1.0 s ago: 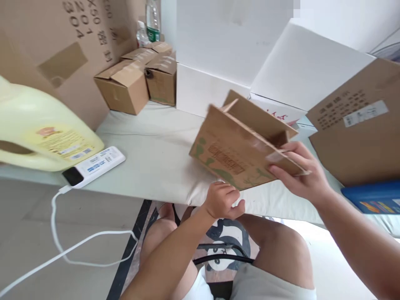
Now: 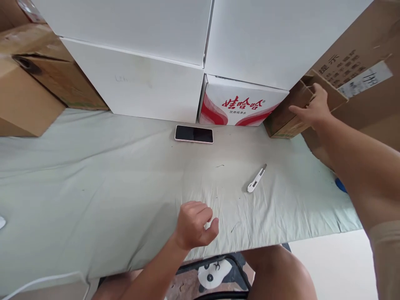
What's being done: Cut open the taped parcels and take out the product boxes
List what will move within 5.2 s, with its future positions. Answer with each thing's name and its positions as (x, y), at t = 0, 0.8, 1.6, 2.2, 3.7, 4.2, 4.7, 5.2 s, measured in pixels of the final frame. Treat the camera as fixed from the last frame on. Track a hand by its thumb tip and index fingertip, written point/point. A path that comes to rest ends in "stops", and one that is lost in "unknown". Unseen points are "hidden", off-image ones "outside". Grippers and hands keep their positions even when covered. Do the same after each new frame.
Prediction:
cardboard box with green print: (300, 108) hidden (298, 121) stops
plain brown taped parcel: (24, 96) (24, 96) (199, 177) (207, 184) (237, 198) (236, 195) (232, 225) (233, 213)
white Su-per Meal product box: hidden hidden hidden hidden (235, 199) (232, 189) (225, 219) (223, 210)
white utility knife: (256, 178) hidden hidden (263, 173) (346, 206) (325, 208) (298, 209) (298, 209)
left hand: (211, 215)/(205, 228) (123, 216)/(115, 225) (47, 220)/(62, 196) (181, 193)/(169, 168) (202, 208)/(191, 197) (202, 198)/(184, 203) (206, 244)/(194, 211) (177, 236)/(172, 193)
right hand: (289, 106)/(312, 86) (55, 135)/(37, 118) (224, 191)/(210, 163) (256, 175)/(261, 166) (311, 193)/(301, 181) (285, 187)/(275, 176) outside/(252, 265) (327, 233)/(296, 239)

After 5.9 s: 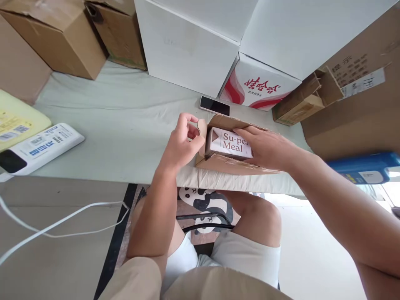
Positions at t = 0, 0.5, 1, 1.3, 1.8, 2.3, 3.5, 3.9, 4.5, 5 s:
plain brown taped parcel: (236, 150) (242, 132) (133, 87) (122, 86) (128, 88) stops
white Su-per Meal product box: (231, 142) (256, 130) (319, 112) (280, 137) (264, 154) (268, 136) (304, 120) (294, 120) (287, 98) hidden
left hand: (200, 141)/(196, 125) (202, 127)/(189, 142) (176, 101)/(164, 117) (130, 102)/(124, 119) (237, 159)/(232, 142) (238, 146)/(224, 138) (235, 121)/(229, 123) (222, 139)/(220, 147) (217, 138)/(216, 148) (210, 148)/(204, 156)
right hand: (239, 161)/(231, 133) (271, 146)/(265, 113) (299, 148)/(263, 134) (255, 150)/(238, 145) (238, 158)/(218, 174) (239, 157)/(236, 145) (288, 125)/(285, 125) (289, 126)/(291, 128) (285, 106)/(283, 109) (162, 67)/(159, 59)

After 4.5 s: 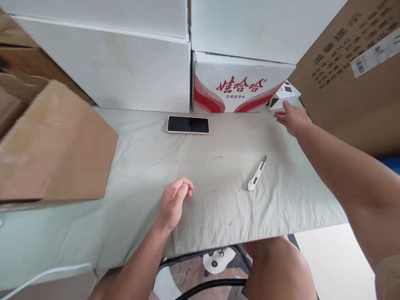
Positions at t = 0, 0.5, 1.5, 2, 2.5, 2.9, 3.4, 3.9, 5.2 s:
plain brown taped parcel: (50, 142) (50, 142) hidden hidden (305, 93) (290, 94) stops
brown parcel with shiny tape: outside outside outside outside outside outside outside outside (200, 204)
white Su-per Meal product box: (283, 95) hidden hidden (295, 101) hidden hidden hidden hidden hidden
left hand: (187, 182)/(191, 192) (163, 220)/(163, 226) (197, 219)/(190, 225) (212, 202)/(204, 212) (205, 189)/(200, 199) (198, 193)/(190, 203) (133, 208)/(144, 200) (105, 219)/(69, 232) (141, 183)/(151, 179)
right hand: (284, 102)/(281, 107) (55, 111)/(47, 99) unknown

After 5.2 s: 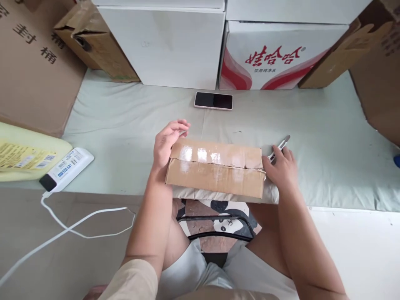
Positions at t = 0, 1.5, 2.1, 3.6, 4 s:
brown parcel with shiny tape: (216, 167) (246, 168) stops
white utility knife: (279, 148) (300, 209) (290, 207) (328, 205) (340, 194)
left hand: (177, 132)/(182, 133) (216, 174)/(208, 152) (214, 171)/(208, 151) (214, 173)/(206, 149) (213, 171)/(206, 148)
right hand: (264, 156)/(268, 148) (257, 191)/(256, 188) (246, 186)/(244, 184) (293, 185)/(288, 186) (315, 183)/(310, 177)

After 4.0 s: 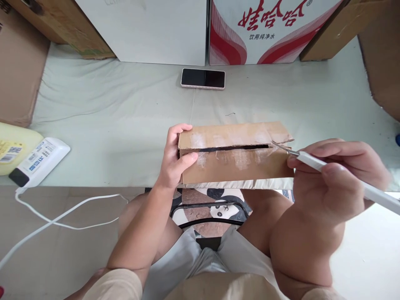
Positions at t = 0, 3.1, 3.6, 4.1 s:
brown parcel with shiny tape: (236, 153) (252, 157) (240, 158) (241, 152)
white utility knife: (344, 177) (352, 144) stops
right hand: (315, 165)/(310, 158) (259, 203)/(306, 128) (258, 197)/(283, 122) (255, 195)/(291, 122)

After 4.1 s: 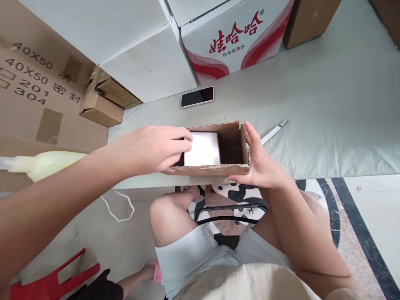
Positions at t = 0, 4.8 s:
brown parcel with shiny tape: (206, 151) (275, 90)
small white and teal product box: (202, 149) outside
left hand: (181, 147)/(179, 157) (187, 144)/(196, 148)
right hand: (226, 183)/(242, 120) outside

